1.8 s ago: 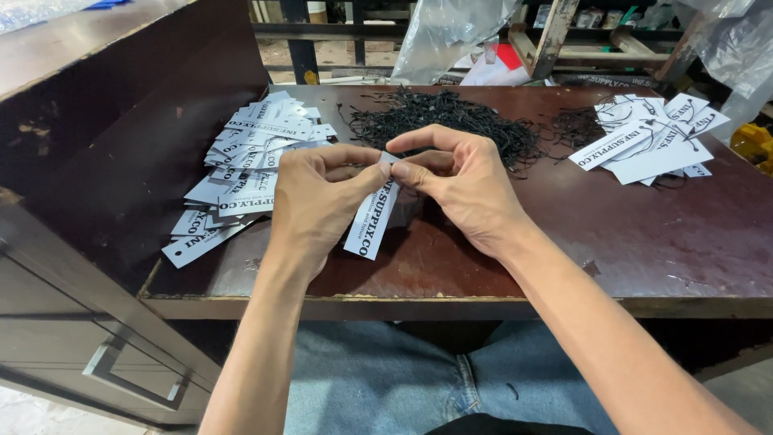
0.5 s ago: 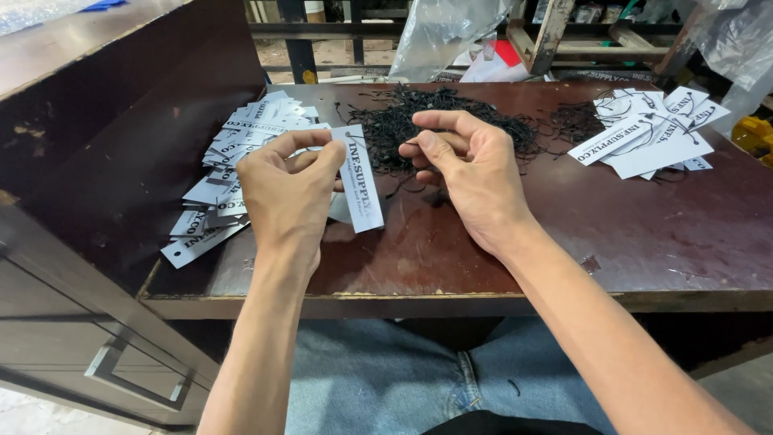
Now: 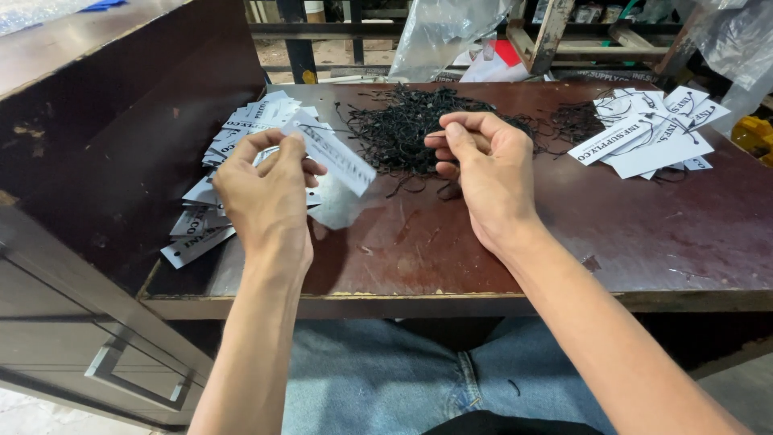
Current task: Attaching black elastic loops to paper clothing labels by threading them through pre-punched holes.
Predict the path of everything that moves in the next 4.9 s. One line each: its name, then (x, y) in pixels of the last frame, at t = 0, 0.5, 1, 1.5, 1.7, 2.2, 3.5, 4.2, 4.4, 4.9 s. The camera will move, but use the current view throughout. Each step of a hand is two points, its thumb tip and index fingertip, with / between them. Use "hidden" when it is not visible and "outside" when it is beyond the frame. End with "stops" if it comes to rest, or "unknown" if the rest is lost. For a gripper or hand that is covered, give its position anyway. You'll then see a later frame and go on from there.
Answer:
white printed paper label: (330, 152) (347, 149) (496, 80) (661, 123) stops
black elastic loop: (336, 137) (351, 193) (496, 70) (652, 120) hidden hidden hidden hidden hidden hidden
black elastic loop: hidden hidden hidden hidden hidden (436, 186) (431, 164) (421, 173) (427, 175) (414, 190)
left hand: (298, 143)/(299, 136) (313, 140)/(308, 137) (320, 138)/(322, 134) (322, 137)/(325, 142) (323, 138)/(328, 145) (327, 143)/(337, 147) (417, 147)/(422, 145) (406, 168)/(406, 150) (431, 182)/(421, 151) (400, 211)/(401, 190)
right hand: (452, 125)/(439, 120) (379, 155)/(375, 154) (503, 112)/(504, 105) (654, 132)/(690, 134) (595, 119)/(608, 112) (442, 167)/(438, 164) (439, 150)/(443, 134) (435, 163)/(420, 154) (442, 164)/(416, 150) (447, 160)/(440, 124)

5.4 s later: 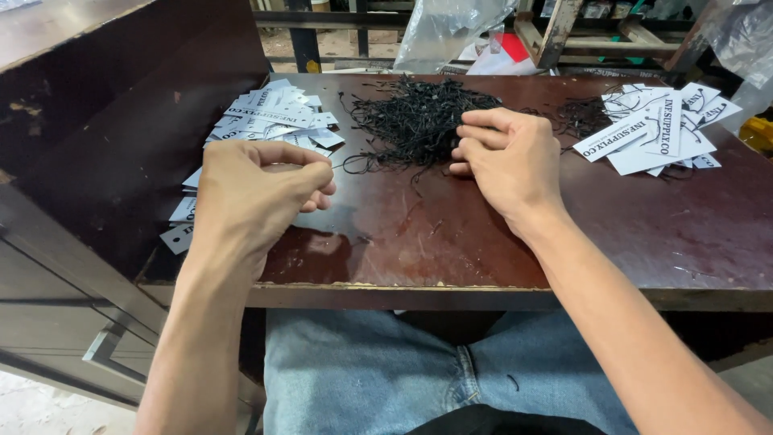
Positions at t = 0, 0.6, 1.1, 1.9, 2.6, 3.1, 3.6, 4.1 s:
white printed paper label: (271, 184) (271, 184) (271, 184) (271, 184) (285, 184) (287, 182) (348, 174) (352, 158)
black elastic loop: (350, 166) (387, 181) (428, 180) (395, 105) (368, 153) (365, 153) (368, 145) (376, 141)
left hand: (318, 176)/(337, 179) (383, 178)/(390, 171) (425, 206)/(447, 203) (450, 213)/(457, 201) (318, 190)/(309, 171) (299, 158)/(307, 165) (363, 132)/(369, 136) (374, 135)/(371, 128)
right hand: (463, 145)/(459, 118) (411, 156)/(414, 194) (396, 145)/(392, 134) (382, 85)/(386, 77) (367, 146)/(367, 143) (363, 156)/(357, 148) (360, 154)/(359, 146) (374, 141)/(368, 137)

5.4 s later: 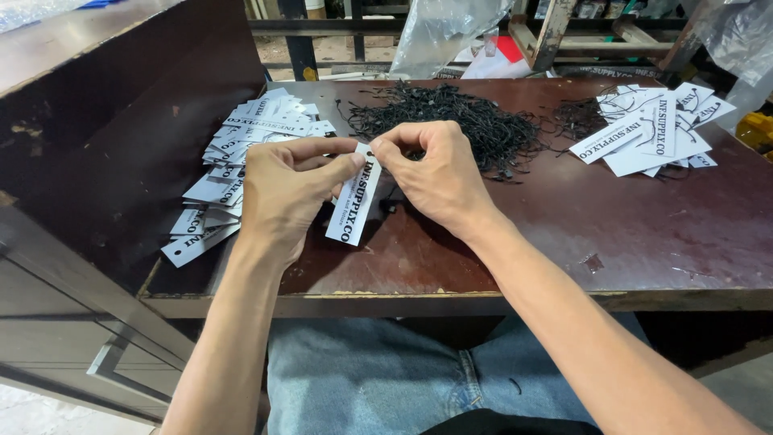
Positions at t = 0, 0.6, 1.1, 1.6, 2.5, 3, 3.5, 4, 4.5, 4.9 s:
white printed paper label: (354, 195) (340, 166) (305, 131) (268, 119) (323, 130) (620, 72) (635, 121) stops
black elastic loop: (370, 155) (345, 138) (318, 132) (287, 125) (330, 195) (625, 70) hidden hidden hidden hidden
black elastic loop: hidden hidden hidden hidden hidden (351, 170) (351, 170) (358, 168) (358, 160) (381, 165)
left hand: (363, 159)/(362, 144) (318, 133)/(313, 125) (274, 119)/(264, 117) (234, 122)/(224, 129) (288, 112)/(279, 110) (277, 107)/(285, 123) (299, 123)/(308, 137) (355, 172)/(355, 164) (351, 162)/(351, 156) (378, 153)/(383, 177)
right hand: (367, 143)/(358, 152) (376, 130)/(366, 132) (378, 132)/(367, 135) (391, 120)/(382, 128) (362, 166)/(358, 173) (601, 113)/(604, 107) (540, 109)/(532, 123) (521, 156)/(516, 156) (505, 175)/(505, 179) (442, 158)/(447, 146)

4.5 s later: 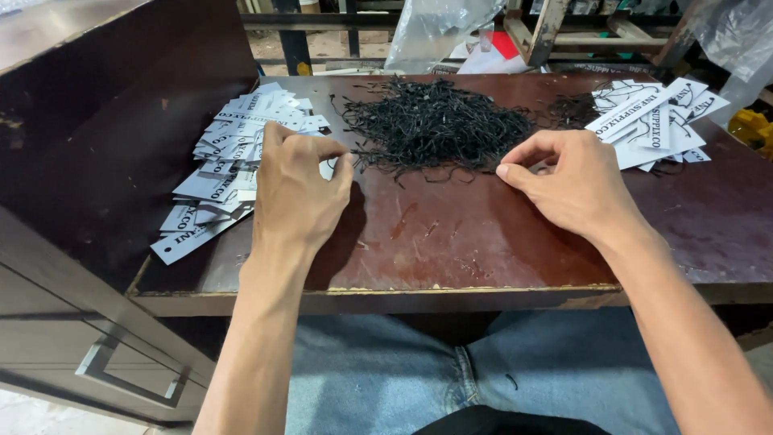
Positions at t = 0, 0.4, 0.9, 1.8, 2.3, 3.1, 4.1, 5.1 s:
black elastic loop: (354, 155) (377, 159) (377, 179) (383, 173) (390, 194) (362, 148) (372, 188) (337, 193)
left hand: (347, 157)/(347, 151) (374, 147)/(379, 172) (380, 168)/(382, 172) (377, 157)/(379, 159) (388, 202)/(393, 208) (337, 136)/(329, 154) (351, 153)/(361, 159) (285, 168)/(285, 153)
right hand: (502, 170)/(502, 174) (439, 153)/(444, 140) (370, 177)/(392, 165) (395, 143)/(394, 170) (419, 126)/(415, 130) (437, 133)/(432, 144) (420, 152)/(416, 146) (339, 172)/(343, 179)

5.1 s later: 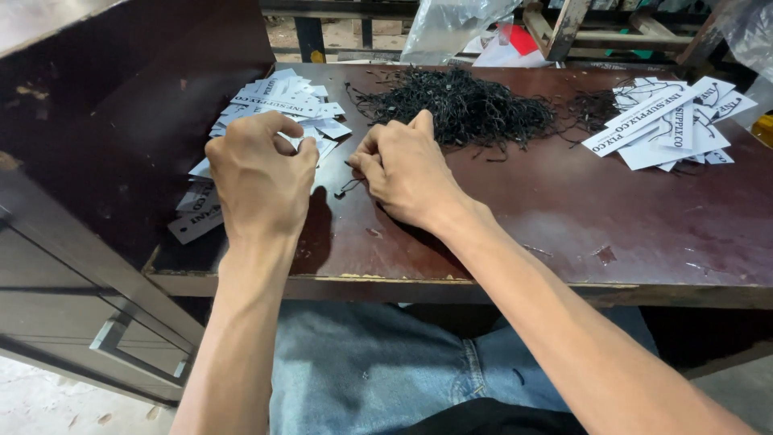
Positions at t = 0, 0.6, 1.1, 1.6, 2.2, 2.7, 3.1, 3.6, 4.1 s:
white printed paper label: (281, 106) (281, 106) (281, 106) (281, 106) (306, 106) (359, 135) (368, 160) (381, 157) (391, 163)
black elastic loop: (353, 179) (370, 155) (368, 153) (368, 154) (369, 152) (372, 141) (380, 133) (375, 125) (369, 127)
left hand: (303, 152)/(303, 137) (295, 164)/(298, 139) (313, 155)/(299, 137) (313, 130)/(308, 128) (314, 104)/(313, 108) (343, 120)/(354, 112) (373, 126)/(372, 113) (369, 128)/(370, 113) (363, 127)/(362, 122)
right hand: (356, 158)/(359, 165) (376, 119)/(369, 123) (377, 123)/(364, 120) (377, 124)/(366, 126) (376, 135)/(365, 126) (371, 119)/(371, 125) (378, 116)/(372, 126) (376, 111)/(363, 125) (377, 121)/(374, 92)

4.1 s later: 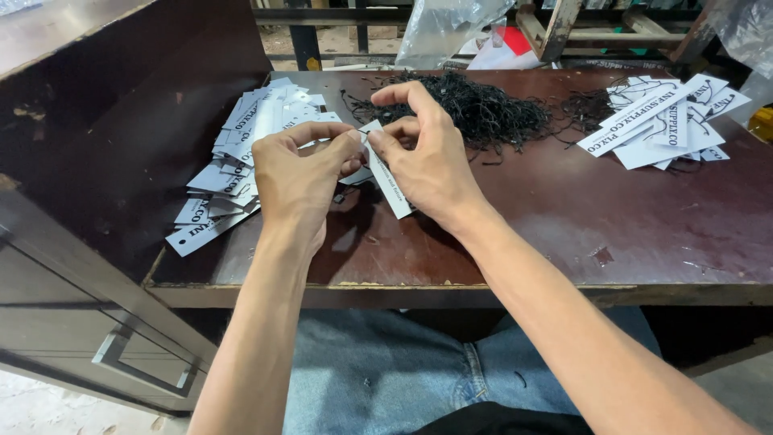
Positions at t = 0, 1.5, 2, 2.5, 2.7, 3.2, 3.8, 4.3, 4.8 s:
white printed paper label: (386, 172) (372, 148) (344, 116) (309, 105) (305, 103) (320, 126) (455, 67) (688, 102) (668, 111)
black elastic loop: (364, 137) (343, 147) (324, 149) (329, 109) (330, 107) (329, 139) (452, 66) hidden hidden
left hand: (357, 137)/(357, 132) (343, 124)/(346, 120) (300, 115)/(302, 109) (264, 117)/(263, 112) (259, 117)/(258, 112) (271, 114)/(270, 103) (280, 102)/(281, 96) (278, 101)/(295, 106) (388, 166)/(378, 133)
right hand: (371, 131)/(368, 102) (348, 129)/(353, 124) (354, 122)/(357, 118) (412, 115)/(410, 107) (426, 115)/(425, 108) (363, 132)/(356, 133) (476, 118)/(478, 115) (655, 123)/(645, 126) (512, 96)/(506, 113)

